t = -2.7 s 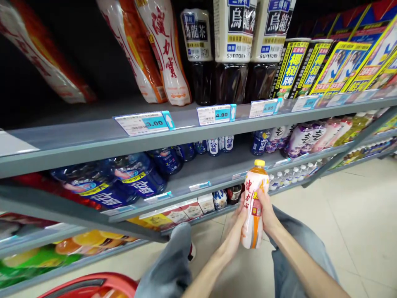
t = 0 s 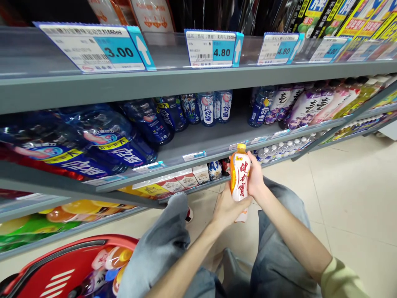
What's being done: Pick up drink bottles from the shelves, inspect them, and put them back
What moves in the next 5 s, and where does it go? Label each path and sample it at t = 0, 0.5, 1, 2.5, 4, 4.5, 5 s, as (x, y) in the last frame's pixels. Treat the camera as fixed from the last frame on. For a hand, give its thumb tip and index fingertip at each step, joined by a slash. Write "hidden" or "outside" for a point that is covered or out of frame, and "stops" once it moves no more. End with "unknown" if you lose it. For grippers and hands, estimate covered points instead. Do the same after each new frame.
orange and white drink bottle with yellow cap: (240, 182) (243, 190) (249, 193) (237, 206) (236, 203) (247, 220) (246, 217)
left hand: (251, 197)/(240, 188) (252, 197)/(246, 190) (258, 201)/(253, 200) (226, 181)/(247, 195) (229, 179)/(240, 181) (232, 186)/(260, 206) (242, 194)/(257, 210)
right hand: (247, 151)/(235, 156) (251, 157)/(241, 155) (259, 161)/(249, 164) (233, 166)/(235, 168) (230, 165)/(229, 168) (243, 170)/(238, 171) (235, 170)/(230, 172)

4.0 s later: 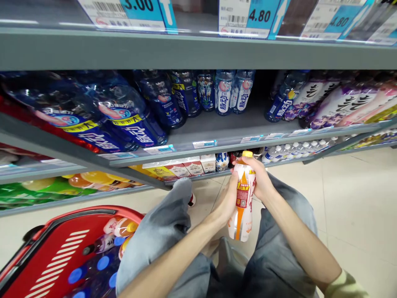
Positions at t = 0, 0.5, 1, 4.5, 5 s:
orange and white drink bottle with yellow cap: (243, 198) (253, 218) (253, 215) hidden hidden
left hand: (239, 173)/(249, 177) (242, 180)/(269, 205) (251, 190)/(264, 208) unknown
right hand: (242, 158)/(240, 160) (256, 165)/(250, 166) (247, 164)/(240, 165) unknown

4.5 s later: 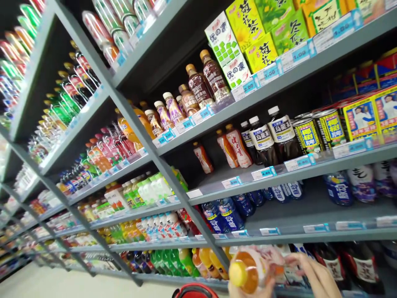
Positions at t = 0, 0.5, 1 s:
orange and white drink bottle with yellow cap: hidden (188, 181) (199, 166)

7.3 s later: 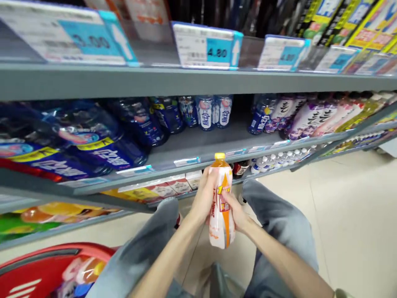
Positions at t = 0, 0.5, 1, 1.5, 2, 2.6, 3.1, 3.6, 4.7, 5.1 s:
orange and white drink bottle with yellow cap: (221, 203) (208, 212) (204, 224) (210, 222) (210, 223) (212, 227) (216, 238) (213, 240) (208, 235) (208, 237)
right hand: (220, 193)/(208, 201) (217, 184)/(192, 207) (211, 187)/(190, 218) (214, 183)/(194, 209) (212, 185)/(195, 207) (216, 186)/(196, 216) (215, 193)/(196, 234) (213, 191)/(190, 226) (208, 200)/(197, 215) (211, 198)/(196, 223)

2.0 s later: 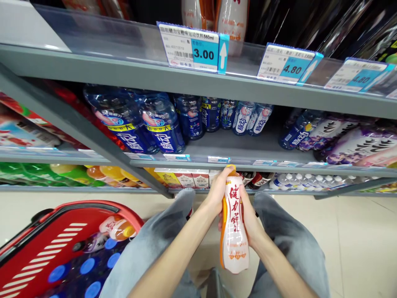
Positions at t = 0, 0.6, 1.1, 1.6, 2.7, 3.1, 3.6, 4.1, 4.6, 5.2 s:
orange and white drink bottle with yellow cap: (234, 222) (235, 226) (244, 236) (238, 238) (233, 231) (234, 233) (233, 232) (231, 231) (234, 216) (232, 210)
left hand: (234, 166)/(238, 176) (236, 168)/(241, 178) (242, 181)/(244, 187) (238, 173)/(242, 182) (239, 174)/(239, 182) (238, 172)/(234, 179) (238, 172)/(234, 179) (239, 172)/(235, 179) (244, 178)/(234, 168) (241, 178)/(231, 155)
right hand: (240, 185)/(222, 202) (243, 188)/(222, 210) (243, 194)/(224, 227) (242, 192)/(219, 217) (237, 199)/(222, 210) (240, 198)/(221, 217) (238, 198)/(222, 217) (238, 199)/(223, 218) (228, 202)/(234, 194) (222, 211)/(229, 196)

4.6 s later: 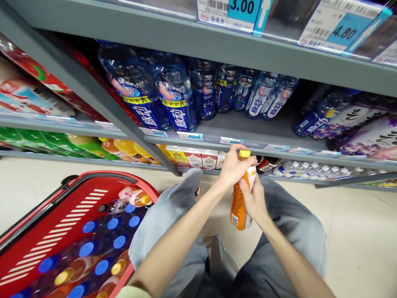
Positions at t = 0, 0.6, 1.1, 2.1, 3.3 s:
orange and white drink bottle with yellow cap: (243, 192) (242, 187) (237, 185) (234, 182) (232, 179)
left hand: (256, 159)/(246, 149) (255, 158)/(244, 136) (231, 140)/(230, 117) (234, 136)/(228, 127) (236, 143)/(224, 135)
right hand: (238, 180)/(243, 174) (233, 187)/(239, 175) (266, 206)/(231, 196) (239, 189)/(228, 185) (226, 193)/(233, 176)

